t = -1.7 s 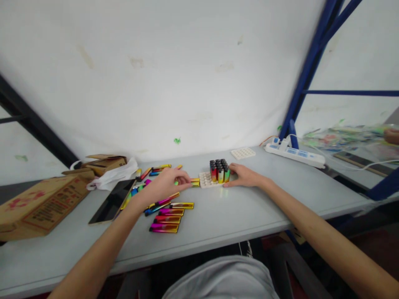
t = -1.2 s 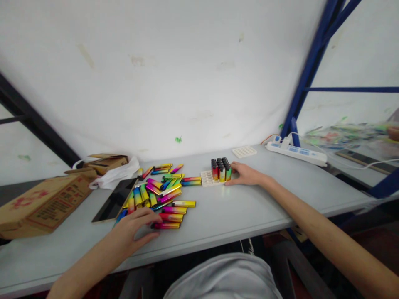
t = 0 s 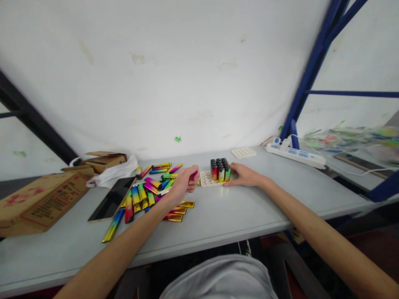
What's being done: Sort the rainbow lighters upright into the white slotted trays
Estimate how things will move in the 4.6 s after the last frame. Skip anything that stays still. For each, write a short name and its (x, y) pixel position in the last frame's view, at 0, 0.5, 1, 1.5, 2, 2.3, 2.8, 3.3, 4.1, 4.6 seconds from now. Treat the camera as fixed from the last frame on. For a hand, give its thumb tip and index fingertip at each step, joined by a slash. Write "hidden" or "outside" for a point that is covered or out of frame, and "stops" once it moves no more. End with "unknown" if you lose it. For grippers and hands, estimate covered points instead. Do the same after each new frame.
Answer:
pink and gold lighter: (195, 177) (195, 174) (200, 174) (213, 174) stops
red and gold lighter: (173, 218) (173, 218) (173, 218) (173, 218) (173, 218) (173, 218) (173, 218) (173, 218) (170, 217) (181, 178)
left hand: (201, 167)/(193, 179) (204, 173)/(195, 181) (209, 173)/(204, 174) (216, 172)/(214, 169) (221, 177)/(222, 173) (219, 175)/(221, 169) (219, 177)/(220, 171) (214, 181)/(216, 166) (163, 219)/(168, 216) (185, 166)/(183, 172)

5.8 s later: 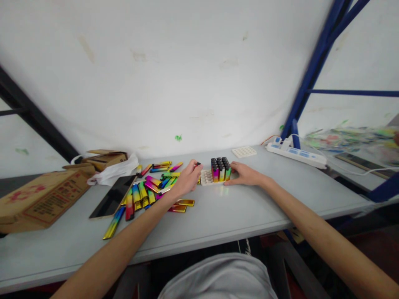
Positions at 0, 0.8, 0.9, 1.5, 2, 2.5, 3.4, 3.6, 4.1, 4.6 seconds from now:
red and gold lighter: (198, 172) (208, 166) stops
pink and gold lighter: (153, 180) (153, 180) (153, 180) (152, 181) (151, 181) (151, 181) (196, 171) (193, 173) (192, 170) (204, 169)
left hand: (203, 166)/(200, 170) (210, 163)/(210, 162) (209, 165)/(210, 163) (156, 174)/(153, 174) (155, 182)/(148, 183) (159, 178)/(150, 174) (201, 160)/(197, 176) (198, 163)/(194, 177) (196, 160)/(196, 172) (206, 163)/(204, 165)

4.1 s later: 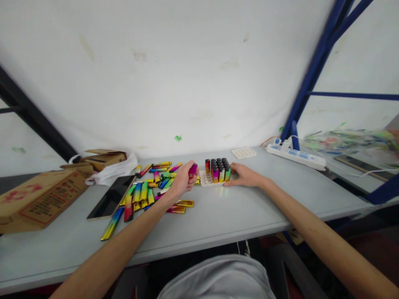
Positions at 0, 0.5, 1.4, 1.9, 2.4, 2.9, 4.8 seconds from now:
pink and gold lighter: (192, 171) (204, 169) (208, 170) stops
pink and gold lighter: (176, 168) (176, 168) (176, 168) (176, 168) (175, 168) (175, 168) (191, 171)
left hand: (196, 161)/(196, 173) (206, 164)/(204, 166) (209, 167)/(208, 166) (208, 167)/(208, 166) (199, 167)/(199, 169) (178, 169)/(172, 171) (193, 163)/(194, 173)
right hand: (224, 186)/(225, 175) (224, 186)/(225, 174) (224, 186)/(225, 175) (225, 187)/(225, 175) (237, 166)/(230, 163) (236, 169)/(227, 165) (224, 188)/(220, 170)

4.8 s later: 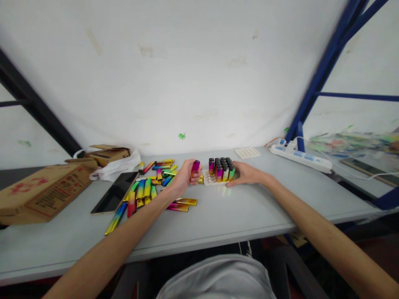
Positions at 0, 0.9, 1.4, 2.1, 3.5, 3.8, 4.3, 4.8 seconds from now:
pink and gold lighter: (195, 169) (209, 172) (209, 172) (209, 172) (209, 172) (209, 172) hidden hidden
red and gold lighter: (195, 176) (195, 176) (195, 176) (190, 163) (193, 168) (202, 170) (209, 174) (210, 174)
left hand: (198, 161)/(198, 171) (211, 172)/(213, 169) (204, 170)/(203, 172) (193, 167)/(190, 165) (196, 159)/(198, 169) (207, 166)/(207, 170) (210, 173)/(213, 172) (209, 178)/(212, 164)

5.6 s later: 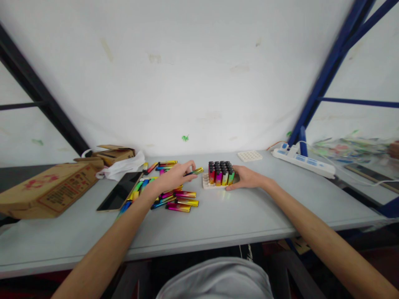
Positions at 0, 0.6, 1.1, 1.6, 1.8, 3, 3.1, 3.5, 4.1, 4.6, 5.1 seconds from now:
blue and gold lighter: (195, 172) (194, 165) (193, 165) (194, 168) (197, 168) (212, 177) stops
green and gold lighter: (175, 174) (175, 174) (175, 174) (175, 174) (175, 174) (175, 174) (175, 174) (176, 170) (178, 165) (190, 165) (194, 167)
left hand: (198, 177)/(196, 174) (202, 165)/(198, 166) (196, 156)/(199, 168) (196, 160)/(197, 171) (203, 163)/(201, 167) (216, 181)/(218, 168) (217, 182)/(216, 165) (197, 166)/(200, 164) (179, 170)/(178, 167) (197, 159)/(194, 163) (196, 160)/(193, 173)

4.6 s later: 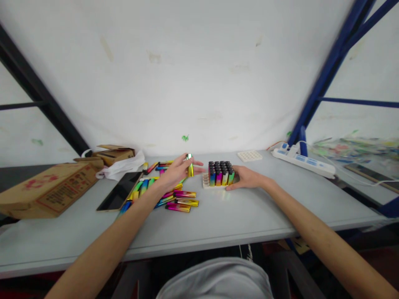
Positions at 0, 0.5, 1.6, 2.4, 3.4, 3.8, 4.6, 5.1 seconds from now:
green and gold lighter: (190, 165) (194, 167) (202, 170) stops
pink and gold lighter: (185, 194) (185, 194) (185, 194) (185, 194) (191, 168) stops
left hand: (197, 159)/(194, 163) (196, 160)/(193, 172) (205, 171)/(205, 167) (185, 194)/(185, 189) (200, 161)/(196, 170) (196, 162)/(193, 175) (198, 162)/(196, 173) (194, 163)/(194, 172)

